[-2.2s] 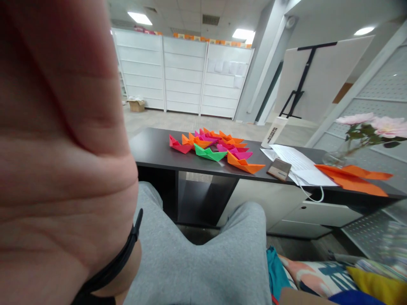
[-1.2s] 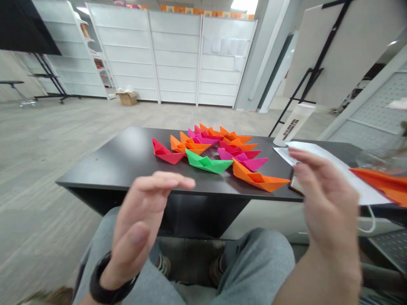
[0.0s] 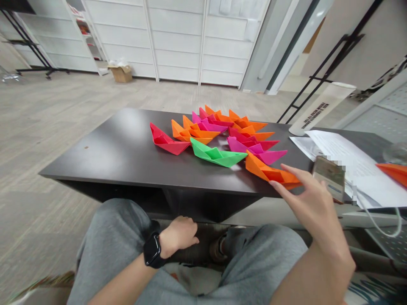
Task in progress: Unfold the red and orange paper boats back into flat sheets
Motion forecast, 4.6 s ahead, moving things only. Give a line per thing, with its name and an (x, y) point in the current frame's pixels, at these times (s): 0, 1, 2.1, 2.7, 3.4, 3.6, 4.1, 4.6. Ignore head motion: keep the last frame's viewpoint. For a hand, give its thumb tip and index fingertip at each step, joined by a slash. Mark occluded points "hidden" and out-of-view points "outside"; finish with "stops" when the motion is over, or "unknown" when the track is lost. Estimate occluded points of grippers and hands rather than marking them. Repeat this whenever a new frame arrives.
left hand: (200, 239)/(194, 233) (175, 166)/(178, 154) unknown
right hand: (276, 177)/(279, 167) (283, 178)/(277, 177) unknown

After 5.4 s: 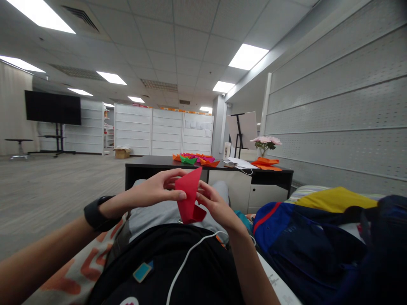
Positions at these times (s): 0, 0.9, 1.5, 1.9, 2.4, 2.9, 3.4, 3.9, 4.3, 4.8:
red paper boat: (190, 197) (190, 194) (192, 199) (184, 215) (185, 207) (189, 204) (192, 218) (197, 179) (193, 172) (192, 223)
left hand: (190, 194)/(193, 182) (191, 183)/(186, 183) (190, 205)/(188, 200) (175, 211)/(190, 206) (183, 207)/(190, 199) (184, 205)/(177, 193) (176, 204)/(178, 211) (187, 178)/(174, 177) (186, 180)/(174, 169) (176, 217)/(170, 232)
right hand: (192, 191)/(188, 191) (199, 190)/(200, 167) (198, 208)/(200, 200) (199, 237)/(206, 236) (196, 213)/(190, 213) (205, 197)/(208, 199) (206, 206)/(194, 198) (202, 202)/(199, 187) (201, 183)/(204, 180) (212, 216)/(198, 219)

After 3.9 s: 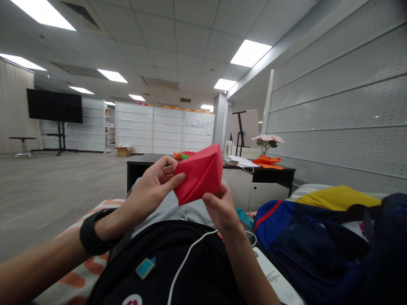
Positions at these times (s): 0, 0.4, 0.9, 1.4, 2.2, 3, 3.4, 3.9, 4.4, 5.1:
red paper boat: (200, 175) (195, 169) (195, 219) (196, 220) (191, 203) (187, 218) (195, 218) (212, 207) (199, 190) (196, 184)
left hand: (189, 174)/(176, 174) (189, 176)/(176, 166) (179, 213)/(173, 227) (174, 224)/(168, 239) (158, 229)/(159, 246) (188, 171)/(186, 170) (195, 188)/(199, 184) (195, 192)/(204, 178) (200, 193)/(185, 188) (196, 205)/(187, 203)
right hand: (205, 199)/(202, 183) (204, 180)/(206, 177) (215, 212)/(201, 215) (206, 202)/(208, 207) (212, 199)/(207, 202) (212, 199)/(199, 199) (213, 197)/(200, 203) (216, 191)/(214, 193) (211, 189)/(214, 193) (204, 202)/(214, 201)

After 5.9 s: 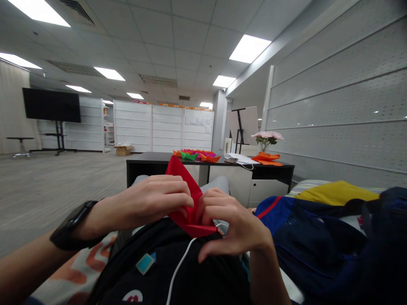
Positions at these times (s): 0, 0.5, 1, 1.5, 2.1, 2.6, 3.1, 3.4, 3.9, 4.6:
red paper boat: (189, 200) (182, 201) (182, 194) (181, 192) (181, 198) (196, 182) (208, 175) (211, 171) (203, 162) (188, 148)
left hand: (184, 205)/(186, 213) (184, 186)/(183, 190) (187, 185)/(185, 174) (185, 177)/(180, 182) (188, 180)/(177, 193) (183, 168)/(178, 167) (181, 185)/(180, 143) (178, 169)/(167, 143) (178, 157)/(174, 152) (175, 140)/(173, 142)
right hand: (194, 253)/(208, 235) (200, 198)/(210, 174) (183, 196)/(199, 165) (198, 186)/(194, 175) (201, 212)/(179, 204) (208, 202)/(214, 200) (225, 186)/(218, 187) (233, 179)/(232, 176) (230, 162)/(228, 162) (203, 149)/(204, 152)

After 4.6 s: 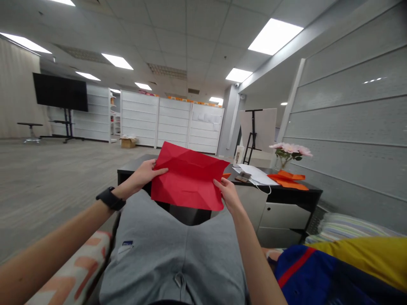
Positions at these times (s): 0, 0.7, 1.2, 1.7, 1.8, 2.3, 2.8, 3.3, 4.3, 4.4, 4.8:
red paper boat: (189, 177) (178, 168) (169, 173) (143, 143) (144, 148) (149, 168) (150, 166) stops
orange paper boat: (226, 175) (226, 175) (226, 175) (226, 175) (226, 175) (226, 175) (218, 168) (186, 171) outside outside outside
left hand: (171, 168)/(169, 165) (164, 148)/(164, 150) (160, 146)/(157, 149) (155, 154)/(156, 154) (156, 157)/(157, 158) (158, 168)/(160, 168) unknown
right hand: (211, 179)/(212, 180) (198, 154)/(197, 157) (196, 159)/(196, 164) (205, 159)/(205, 163) (205, 161)/(205, 163) (207, 158)/(205, 157) (219, 168)/(217, 167) (194, 164)/(191, 162) outside outside outside

